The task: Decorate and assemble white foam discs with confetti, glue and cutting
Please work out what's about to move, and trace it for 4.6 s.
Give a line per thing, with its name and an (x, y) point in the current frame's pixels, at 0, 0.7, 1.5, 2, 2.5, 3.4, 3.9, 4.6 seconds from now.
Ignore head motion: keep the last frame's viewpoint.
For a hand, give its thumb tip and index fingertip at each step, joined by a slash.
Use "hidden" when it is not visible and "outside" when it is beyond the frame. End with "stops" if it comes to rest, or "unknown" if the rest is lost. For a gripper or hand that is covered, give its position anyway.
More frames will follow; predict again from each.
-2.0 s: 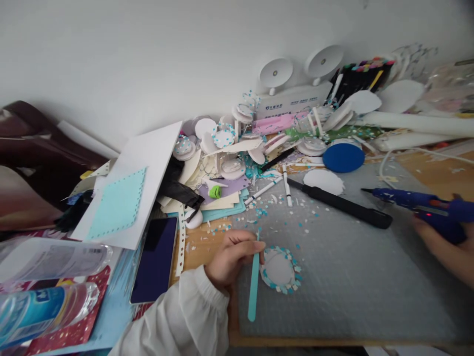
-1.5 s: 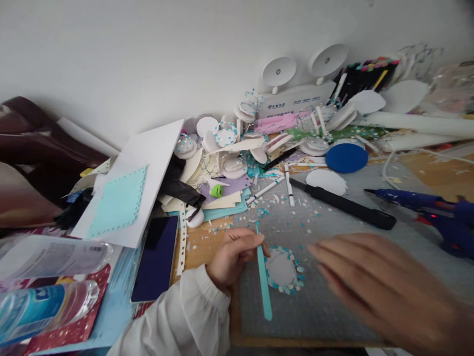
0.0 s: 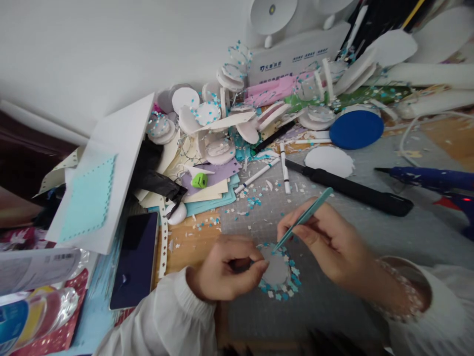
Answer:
teal tweezers: (304, 219) (303, 220) (292, 222) (292, 221) (292, 219) (304, 207) (329, 195) (284, 226)
left hand: (268, 263)/(258, 280) (267, 263)/(259, 281) (267, 263)/(258, 281) (267, 263)/(256, 279) (267, 262)/(258, 280) (269, 262)/(260, 282) (274, 265)/(263, 284) (221, 217)/(244, 231)
right hand: (293, 223)/(288, 229) (292, 225)/(290, 230) (284, 223)/(282, 230) (284, 221)/(282, 228) (285, 220)/(282, 227) (279, 208)/(286, 209) (300, 193)/(310, 194) (269, 230)/(274, 231)

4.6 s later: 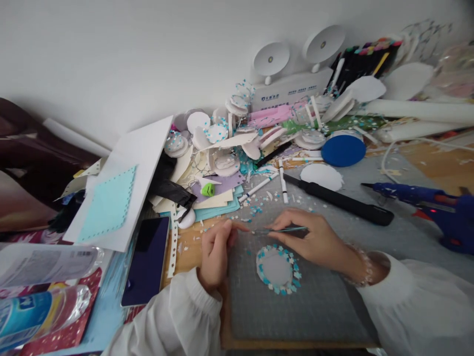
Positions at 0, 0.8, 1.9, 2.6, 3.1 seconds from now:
teal tweezers: (283, 230) (289, 220) (293, 222) stops
left hand: (229, 220)/(247, 234) (259, 239)/(259, 232) (259, 236)/(255, 239) stops
right hand: (270, 233)/(274, 235) (281, 221)/(288, 224) (286, 223)/(293, 222) stops

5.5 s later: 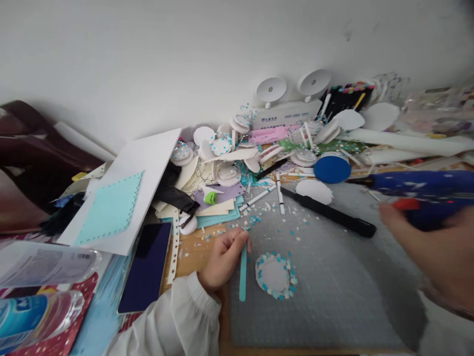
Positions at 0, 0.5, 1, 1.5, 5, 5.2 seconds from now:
blue hot glue gun: (433, 190) (314, 218) (315, 221) (315, 223) (403, 218) (403, 218)
teal tweezers: (244, 267) (249, 276) stops
left hand: (249, 230)/(248, 254) (261, 242)/(254, 270) (261, 243)/(254, 271) (261, 243)/(255, 272) (250, 237)/(255, 265) (248, 235)/(239, 260)
right hand: (375, 204)/(407, 212) (306, 228)/(314, 231) (305, 228)/(314, 234) (304, 229)/(313, 234) (312, 252)/(301, 244) (266, 264)/(253, 255)

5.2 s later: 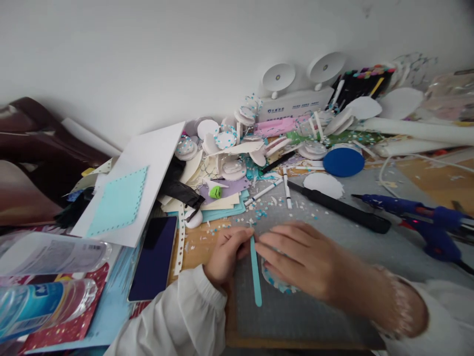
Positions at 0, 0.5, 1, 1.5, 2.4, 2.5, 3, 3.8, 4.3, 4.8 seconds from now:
teal tweezers: (255, 269) (328, 219) (308, 212) (304, 215) (301, 216) (301, 215) (297, 217) (300, 215) (304, 210) (315, 229)
white foam disc with blue and white confetti rim: (278, 278) (278, 278) (284, 259) (284, 261) (284, 261) (284, 261) (284, 262) (284, 261) (281, 253) (283, 259)
left hand: (253, 228)/(245, 253) (258, 229)/(264, 259) (274, 246)/(268, 249) (274, 246)/(271, 257) (274, 248)/(272, 258) (274, 248)/(272, 258) (274, 248)/(272, 258) (274, 248)/(270, 259) (272, 243)/(266, 257) (276, 246)/(273, 263)
right hand: (273, 258)/(259, 248) (301, 220)/(294, 220) (301, 216)/(298, 218) (297, 222)/(293, 223) (295, 223)/(291, 223) (296, 220)/(293, 221) (293, 223)/(290, 225) (297, 219)/(293, 222) (296, 222)/(296, 217) (296, 242)/(298, 238)

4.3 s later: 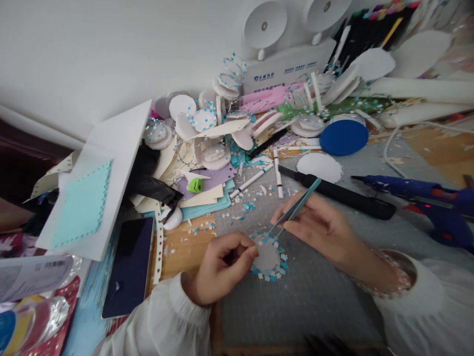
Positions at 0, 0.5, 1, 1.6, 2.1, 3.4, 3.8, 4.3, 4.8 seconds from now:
teal tweezers: (295, 208) (308, 232) (308, 240) (322, 192) (305, 203) (291, 207) (295, 206) (296, 206) (293, 223)
white foam disc with blue and white confetti rim: (268, 257) (271, 265) (271, 265) (272, 267) stops
left hand: (258, 247)/(253, 262) (263, 251)/(260, 267) (262, 251)/(260, 268) (263, 253)/(259, 269) (265, 259)/(257, 274) (212, 223)/(225, 212) (224, 223)/(230, 216) (223, 223)/(229, 220) (246, 235)/(244, 227)
right hand: (285, 222)/(285, 215) (286, 247)/(288, 245) (288, 250)/(288, 251) (309, 205)/(311, 200) (281, 205)/(290, 203) (274, 206)/(276, 208) (277, 204)/(282, 207) (278, 206)/(283, 208) (279, 226)/(290, 224)

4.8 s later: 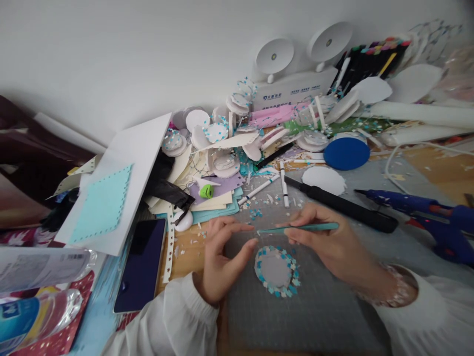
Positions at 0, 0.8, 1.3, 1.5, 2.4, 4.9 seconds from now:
teal tweezers: (299, 228) (296, 230) (294, 233) (294, 234) (298, 232) (257, 329)
left hand: (255, 239)/(253, 230) (253, 240)/(258, 239) (250, 237)/(258, 235) (248, 234)/(257, 235) (253, 238)/(261, 240) (255, 283)/(260, 313)
right hand: (286, 231)/(296, 230) (284, 234)/(295, 233) (279, 238)/(291, 236) (277, 239)/(288, 237) (284, 234)/(294, 234) unknown

